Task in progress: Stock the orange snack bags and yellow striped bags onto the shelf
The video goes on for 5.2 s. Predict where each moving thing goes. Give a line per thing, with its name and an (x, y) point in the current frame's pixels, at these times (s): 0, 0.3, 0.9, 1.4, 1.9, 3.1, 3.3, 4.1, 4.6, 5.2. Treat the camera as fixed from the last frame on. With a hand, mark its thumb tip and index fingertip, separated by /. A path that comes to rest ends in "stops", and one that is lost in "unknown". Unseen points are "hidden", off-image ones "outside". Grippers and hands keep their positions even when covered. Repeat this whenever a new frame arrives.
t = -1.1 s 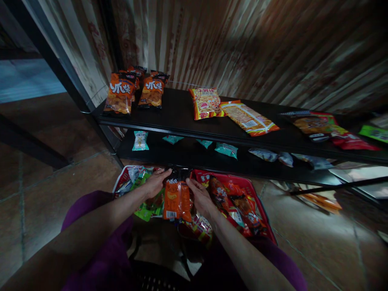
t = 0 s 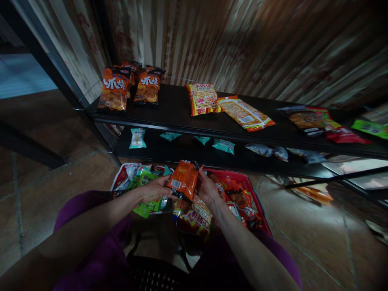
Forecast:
orange snack bag: (184, 179) (177, 167) (177, 167) (172, 166) (176, 169) (166, 179) (164, 181) (175, 171) (174, 172) (179, 169)
left hand: (175, 194)/(180, 180) (174, 185)/(174, 172) (172, 177)/(173, 171) (172, 176)/(170, 167) (172, 175)/(173, 167) (159, 158)/(159, 159) (158, 157)/(156, 159) (169, 174)/(170, 172) (174, 182)/(171, 176) (175, 187)/(175, 176)
right hand: (198, 167)/(194, 170) (185, 178)/(182, 180) (181, 185)/(182, 186) (180, 186)/(182, 173) (175, 190)/(180, 173) (176, 189)/(173, 185) (175, 191)/(171, 187) (177, 192)/(177, 182) (176, 188)/(177, 186) (178, 187)/(179, 185)

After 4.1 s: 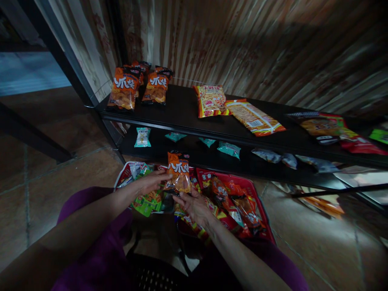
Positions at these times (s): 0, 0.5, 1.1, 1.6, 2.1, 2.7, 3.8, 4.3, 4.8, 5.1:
orange snack bag: (179, 172) (178, 173) (184, 170) (185, 169) (183, 172) (184, 180) (153, 88) (154, 90) stops
left hand: (173, 174)/(174, 173) (178, 183)/(175, 177) (179, 188)/(179, 176) (176, 190)/(180, 175) (171, 194)/(179, 174) (167, 203)/(179, 184) (140, 108)/(143, 93) (142, 110)/(145, 95) (143, 110)/(147, 97) (154, 110)/(151, 95)
right hand: (180, 193)/(181, 184) (180, 189)/(181, 187) (182, 188)/(182, 187) (183, 187)/(184, 188) (182, 190)/(182, 190) (187, 195)/(187, 188) (153, 96)/(157, 95) (154, 99)/(156, 97) (159, 105)/(164, 105) (160, 107)/(165, 99)

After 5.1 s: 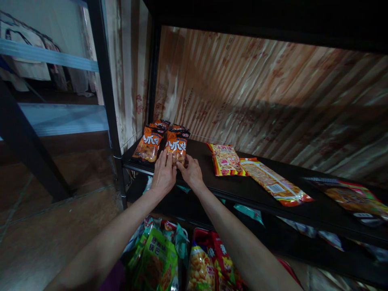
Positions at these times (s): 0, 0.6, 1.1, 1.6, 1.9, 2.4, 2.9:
left hand: (173, 167)/(172, 153) (170, 165)/(169, 151) (169, 164)/(169, 151) (170, 165)/(169, 150) (171, 167)/(174, 154) (172, 172)/(175, 159) (173, 187)/(179, 175)

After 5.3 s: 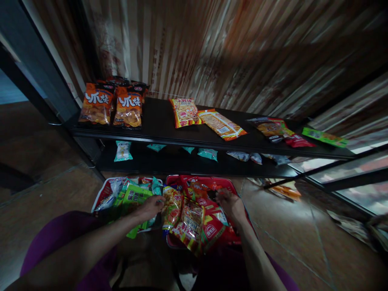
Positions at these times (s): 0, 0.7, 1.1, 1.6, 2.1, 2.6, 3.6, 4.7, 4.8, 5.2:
orange snack bag: (209, 196) (179, 180) (180, 190) (173, 206) (160, 194) (164, 191) (164, 189) (160, 178) (159, 177) (162, 173)
left hand: (164, 204)/(166, 203) (163, 182)/(167, 181) (166, 200)/(167, 191) (160, 182)/(163, 180) (151, 170)/(149, 175) (151, 170)/(150, 170) (148, 167)/(149, 167) (158, 183)/(159, 183) (157, 183)/(159, 182) (160, 182)/(164, 181)
right hand: (218, 194)/(216, 194) (205, 177)/(200, 170) (192, 175)/(189, 177) (175, 183)/(173, 184) (168, 198)/(164, 189) (171, 200)/(167, 193) (171, 199)/(168, 192) (171, 196)/(172, 190) (171, 196)/(172, 188) (172, 192)/(176, 188)

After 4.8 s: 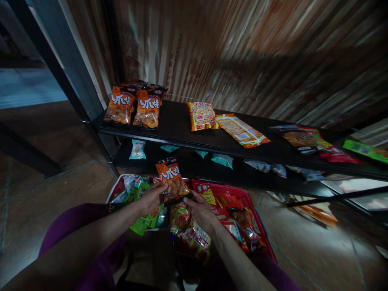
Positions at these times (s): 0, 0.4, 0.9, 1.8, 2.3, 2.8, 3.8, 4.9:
orange snack bag: (172, 179) (175, 175) (178, 179) (184, 181) (186, 179) (184, 178) (185, 176) (173, 182)
left hand: (170, 185)/(171, 184) (173, 185)/(176, 183) (173, 200)/(175, 186) (173, 192)/(170, 194) (175, 193)/(174, 196) (174, 193)/(173, 196) (176, 196)/(178, 201) (172, 187)/(174, 188)

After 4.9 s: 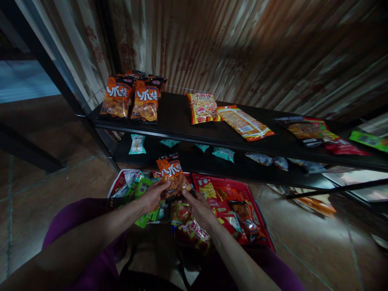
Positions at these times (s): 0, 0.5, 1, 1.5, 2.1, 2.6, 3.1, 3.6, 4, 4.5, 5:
orange snack bag: (173, 176) (173, 177) (174, 180) (175, 176) (174, 178) (174, 176) (181, 173) (171, 180) (174, 183) (173, 186) (172, 187)
left hand: (173, 181)/(174, 183) (173, 182)/(174, 183) (170, 180)/(175, 186) (173, 182)/(172, 182) (170, 186)/(172, 183) (169, 179)/(171, 178) (169, 179)/(170, 172) (169, 179)/(171, 177) (171, 182)/(173, 177) (170, 180)/(170, 174) (169, 178)/(169, 176)
right hand: (183, 191)/(182, 188) (180, 194)/(183, 198) (184, 193)/(188, 196) (185, 194)/(190, 195) (185, 198)/(186, 192) (184, 198)/(185, 187) (188, 192)/(190, 183) (173, 211)/(170, 194) (180, 197)/(179, 187) (174, 201)/(175, 191) (173, 202)/(174, 192)

